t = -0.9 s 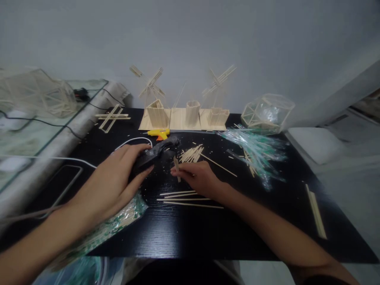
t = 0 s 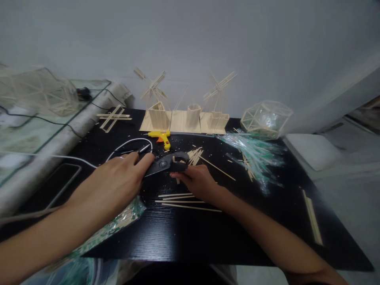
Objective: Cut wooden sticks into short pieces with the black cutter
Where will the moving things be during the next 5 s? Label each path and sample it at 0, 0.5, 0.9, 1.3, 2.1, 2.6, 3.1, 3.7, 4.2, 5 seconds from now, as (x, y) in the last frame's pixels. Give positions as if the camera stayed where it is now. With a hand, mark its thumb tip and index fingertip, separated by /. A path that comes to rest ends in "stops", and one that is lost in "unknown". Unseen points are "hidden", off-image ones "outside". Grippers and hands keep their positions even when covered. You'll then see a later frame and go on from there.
black cutter: (161, 164) (157, 151) (168, 156) (173, 161) (171, 162) (171, 163) (172, 162) (172, 163) (171, 166) (170, 171)
thin wooden stick: (177, 174) (183, 168) (192, 173) (197, 178) (193, 176) (192, 176) (192, 177) (191, 176) (190, 177) (192, 182)
left hand: (130, 176)/(146, 167) (138, 162)/(146, 150) (168, 163)/(163, 162) (170, 168)/(171, 167) (170, 167)/(166, 175) (171, 168)/(166, 176) (170, 167)/(164, 176) (170, 169)/(168, 173) (169, 171)/(169, 172) (167, 175)/(171, 172)
right hand: (173, 176)/(172, 177) (185, 166)/(180, 165) (202, 165)/(200, 164) (199, 163)/(198, 165) (184, 161)/(184, 171) (183, 161)/(183, 170) (183, 161)/(183, 170) (182, 163)/(184, 175) (180, 164)/(184, 177) (179, 169)/(182, 181)

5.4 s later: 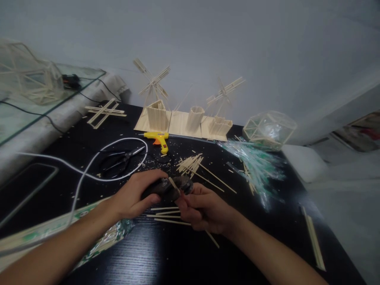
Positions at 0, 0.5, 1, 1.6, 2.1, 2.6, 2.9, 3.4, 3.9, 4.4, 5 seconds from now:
black cutter: (166, 188) (168, 187) (169, 179) (170, 182) (170, 180) (167, 162) stops
thin wooden stick: hidden hidden (202, 212) hidden hidden (222, 204) (228, 199) (225, 192) (226, 180) (223, 179) (204, 184)
left hand: (160, 195)/(169, 183) (163, 192)/(165, 190) (165, 185)/(161, 190) (167, 188)/(158, 197) (167, 185)/(155, 196) (163, 169)/(150, 187) (161, 166)/(151, 187) stops
right hand: (183, 196)/(184, 206) (184, 192)/(186, 206) (185, 198)/(184, 170) (186, 206)/(178, 178) (188, 201)/(178, 174) (200, 181)/(192, 161) (213, 177)/(199, 170) (211, 174)/(207, 165) (208, 167)/(207, 166) (209, 168)/(205, 169) (204, 174)/(201, 177)

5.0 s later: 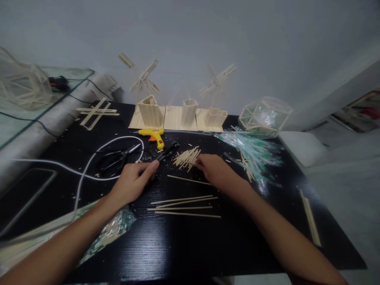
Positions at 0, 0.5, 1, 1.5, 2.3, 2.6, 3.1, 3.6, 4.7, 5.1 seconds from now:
black cutter: (163, 156) (163, 156) (162, 155) (151, 147) (150, 146) (155, 151) (165, 163) stops
thin wooden stick: (198, 175) (178, 182) (184, 181) stops
thin wooden stick: (208, 174) (178, 177) (186, 178) stops
thin wooden stick: (182, 199) (182, 199) (182, 199) (176, 201) (208, 147) (204, 172) (195, 174) (192, 177) (191, 181) (194, 184)
left hand: (157, 162)/(151, 181) (158, 163)/(151, 182) (156, 162)/(152, 181) (147, 155)/(154, 163) (145, 155)/(151, 166) (151, 160)/(150, 172) (161, 173)/(161, 168) (161, 174)/(161, 169) (161, 175)/(161, 169) (163, 173)/(158, 178)
right hand: (201, 166)/(198, 170) (187, 183)/(183, 185) (189, 182)/(187, 178) (188, 195)/(184, 199) (201, 156)/(198, 158) (192, 155)/(194, 154) (180, 164)/(178, 163) (180, 165)/(177, 168) stops

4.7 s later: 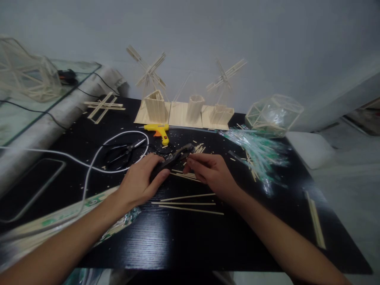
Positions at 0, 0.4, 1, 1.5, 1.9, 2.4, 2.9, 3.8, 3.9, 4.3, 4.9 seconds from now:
black cutter: (170, 159) (171, 160) (170, 160) (168, 155) (159, 150) (143, 140) (147, 141) (152, 143) (152, 142) (149, 140) (159, 131)
thin wooden stick: (198, 177) (198, 177) (198, 177) (198, 177) (198, 177) (198, 177) (196, 175) (193, 173) (194, 173) (199, 153) (188, 172)
thin wooden stick: (201, 176) (202, 178) (203, 180) (207, 181) (207, 185) (188, 151) (189, 174) (193, 172) (194, 172) (199, 152) (183, 167)
left hand: (167, 170)/(166, 164) (168, 168)/(163, 173) (170, 167)/(160, 177) (167, 162)/(154, 177) (162, 158)/(155, 171) (160, 155)/(153, 165) (164, 158)/(159, 163) (164, 157)/(158, 166) (164, 157)/(159, 166) (165, 156)/(159, 164) (185, 156)/(177, 152)
right hand: (186, 160)/(182, 167) (186, 159)/(182, 166) (185, 159)/(180, 163) (188, 156)/(182, 160) (197, 149)/(195, 144) (209, 138)/(217, 141) (190, 179)/(189, 178) (200, 175)/(197, 177) (203, 175)/(198, 178) (201, 159)/(202, 163) (178, 176)/(178, 173)

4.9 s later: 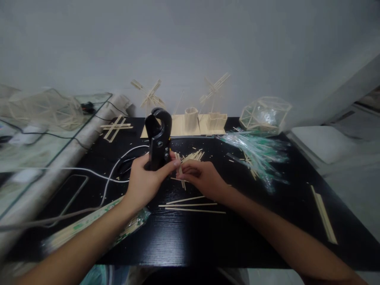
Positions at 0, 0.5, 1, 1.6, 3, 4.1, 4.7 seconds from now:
black cutter: (158, 142) (159, 148) (159, 151) (154, 152) (158, 166) (163, 167) (155, 146)
thin wooden stick: (181, 173) (181, 173) (181, 174) (180, 174) (180, 177) (179, 179) (239, 179)
thin wooden stick: (180, 170) (180, 171) (181, 172) (181, 172) (180, 175) (179, 175) (186, 153)
left hand: (180, 160)/(174, 158) (180, 164)/(176, 161) (179, 167)/(176, 164) (178, 168)/(174, 165) (143, 173)/(155, 153) (144, 171)/(150, 163) (161, 151)/(157, 156)
right hand: (177, 178)/(178, 176) (179, 179)/(180, 182) (179, 181)/(178, 182) (178, 180)/(178, 183) (178, 175)/(176, 177) (179, 175)/(180, 180) (217, 169)/(216, 172)

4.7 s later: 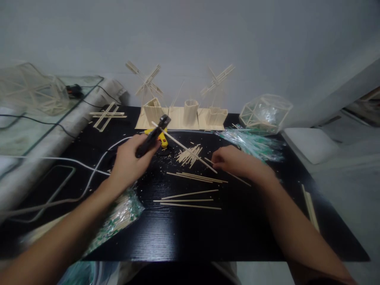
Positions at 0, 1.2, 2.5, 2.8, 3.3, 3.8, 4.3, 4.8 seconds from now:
black cutter: (151, 139) (172, 161) (173, 163) (167, 153) (168, 153) stops
thin wooden stick: (236, 177) (224, 173) stops
thin wooden stick: (185, 147) (196, 179) (205, 196) (210, 190) (205, 179) (202, 153) (198, 173) (204, 176)
left hand: (159, 145)/(153, 150) (172, 164)/(164, 175) (173, 164)/(160, 178) (166, 154)/(157, 173) stops
right hand: (215, 165)/(214, 168) (181, 160)/(182, 170) (192, 172)/(185, 154) (197, 169)/(190, 156) (197, 160)/(197, 148) (195, 156)/(194, 152) (186, 173)/(183, 169) (206, 170)/(206, 162)

